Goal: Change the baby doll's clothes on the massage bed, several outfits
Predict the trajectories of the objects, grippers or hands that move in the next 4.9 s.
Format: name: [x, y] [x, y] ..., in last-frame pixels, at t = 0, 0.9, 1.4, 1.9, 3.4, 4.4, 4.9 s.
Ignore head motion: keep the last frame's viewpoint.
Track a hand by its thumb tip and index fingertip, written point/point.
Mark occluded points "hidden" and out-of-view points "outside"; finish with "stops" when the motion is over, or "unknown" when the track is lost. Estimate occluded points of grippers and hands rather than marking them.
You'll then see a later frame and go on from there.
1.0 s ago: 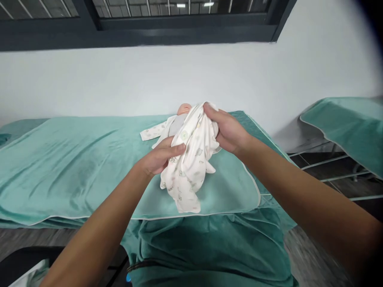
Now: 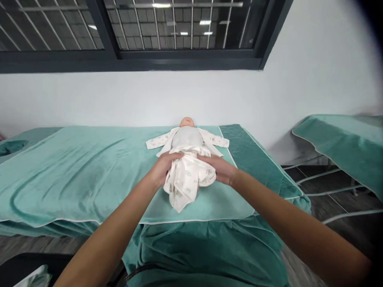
white patterned baby pants: [188, 177] [195, 192] [193, 187] [193, 170] [186, 166] [188, 163] [187, 163]
left hand: [187, 157]/[189, 152] [205, 173]/[206, 171] [200, 173]/[203, 166] [198, 153]/[197, 151] [180, 145]/[180, 144] [184, 150]/[183, 144] [177, 144]/[181, 143]
right hand: [196, 155]/[189, 155] [207, 171]/[202, 167] [206, 168]/[203, 163] [208, 150]/[206, 149] [188, 158]/[181, 147] [187, 148]/[185, 146] [187, 158]/[183, 156]

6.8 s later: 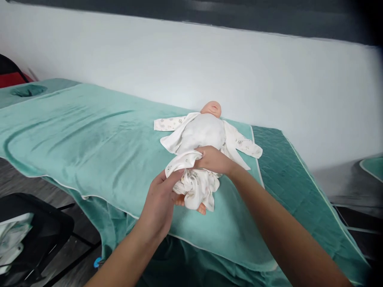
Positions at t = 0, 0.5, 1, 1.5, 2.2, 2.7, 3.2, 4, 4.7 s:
white patterned baby pants: [194, 180] [191, 194] [189, 189] [187, 182] [190, 175] [190, 172] [195, 176] [195, 180] [195, 180]
left hand: [185, 169]/[191, 172] [174, 209]/[174, 198] [176, 198]/[180, 191] [164, 171]/[170, 165] [173, 152]/[171, 146] [173, 160]/[174, 157] [172, 138]/[172, 137] [173, 124]/[169, 124] [163, 131]/[168, 126]
right hand: [190, 166]/[193, 165] [192, 176]/[194, 173] [191, 171]/[196, 174] unknown

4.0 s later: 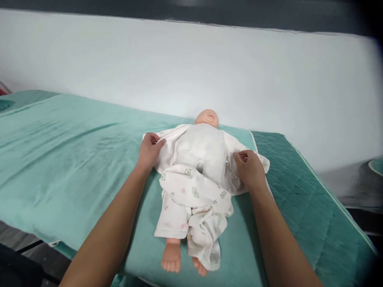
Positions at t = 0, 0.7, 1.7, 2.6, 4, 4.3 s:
white patterned baby pants: [194, 207] [194, 207] [196, 222] [194, 196] [195, 201] [195, 201]
white long-sleeved baby shirt: [170, 145] [170, 145] [170, 136] stops
left hand: [164, 140]/[159, 140] [152, 149]/[158, 142] [180, 192]/[189, 184] [176, 143]/[172, 146] [175, 167]/[178, 159] [176, 165]/[176, 159]
right hand: [236, 154]/[237, 154] [247, 160]/[249, 152] [197, 187]/[207, 190] [221, 159]/[221, 157] [223, 178]/[221, 170] [222, 177]/[223, 173]

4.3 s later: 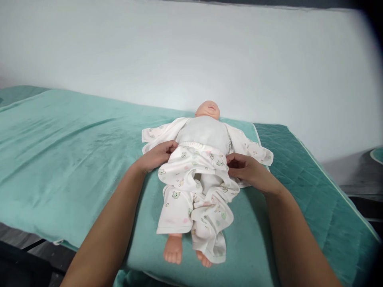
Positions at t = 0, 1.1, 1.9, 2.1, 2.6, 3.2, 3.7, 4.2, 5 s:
left hand: [177, 160]/[177, 155] [184, 149]/[186, 140] [187, 155]/[189, 146] [185, 154]/[190, 147] [181, 153]/[184, 149] [186, 149]/[190, 144] [184, 146]/[183, 140] [183, 145]/[184, 140] [193, 144]/[194, 141]
right hand: [225, 172]/[226, 167] [224, 154]/[228, 149] [221, 161]/[226, 153] [222, 162]/[225, 152] [226, 157]/[221, 149] [228, 154]/[222, 149] [226, 153]/[226, 150] [225, 152]/[228, 148] [222, 153]/[224, 149]

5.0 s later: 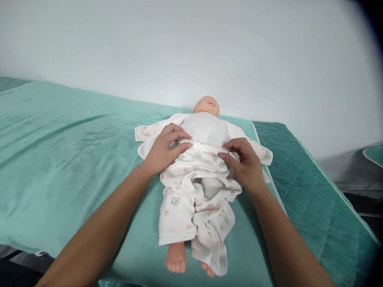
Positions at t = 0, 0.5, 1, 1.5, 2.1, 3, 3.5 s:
white patterned baby pants: [197, 199] [197, 197] [197, 188] [199, 190] [201, 187] [199, 188] [200, 181]
left hand: [191, 144]/[191, 141] [193, 142]/[187, 142] [189, 121]/[183, 125] [189, 125]/[185, 128] [184, 124]/[181, 127] [176, 143]/[178, 140] [181, 149]/[185, 139]
right hand: [221, 154]/[224, 149] [216, 153]/[221, 153] [212, 124]/[219, 129] [219, 129]/[218, 129] [228, 120]/[234, 119] [228, 151]/[229, 154] [222, 152]/[219, 147]

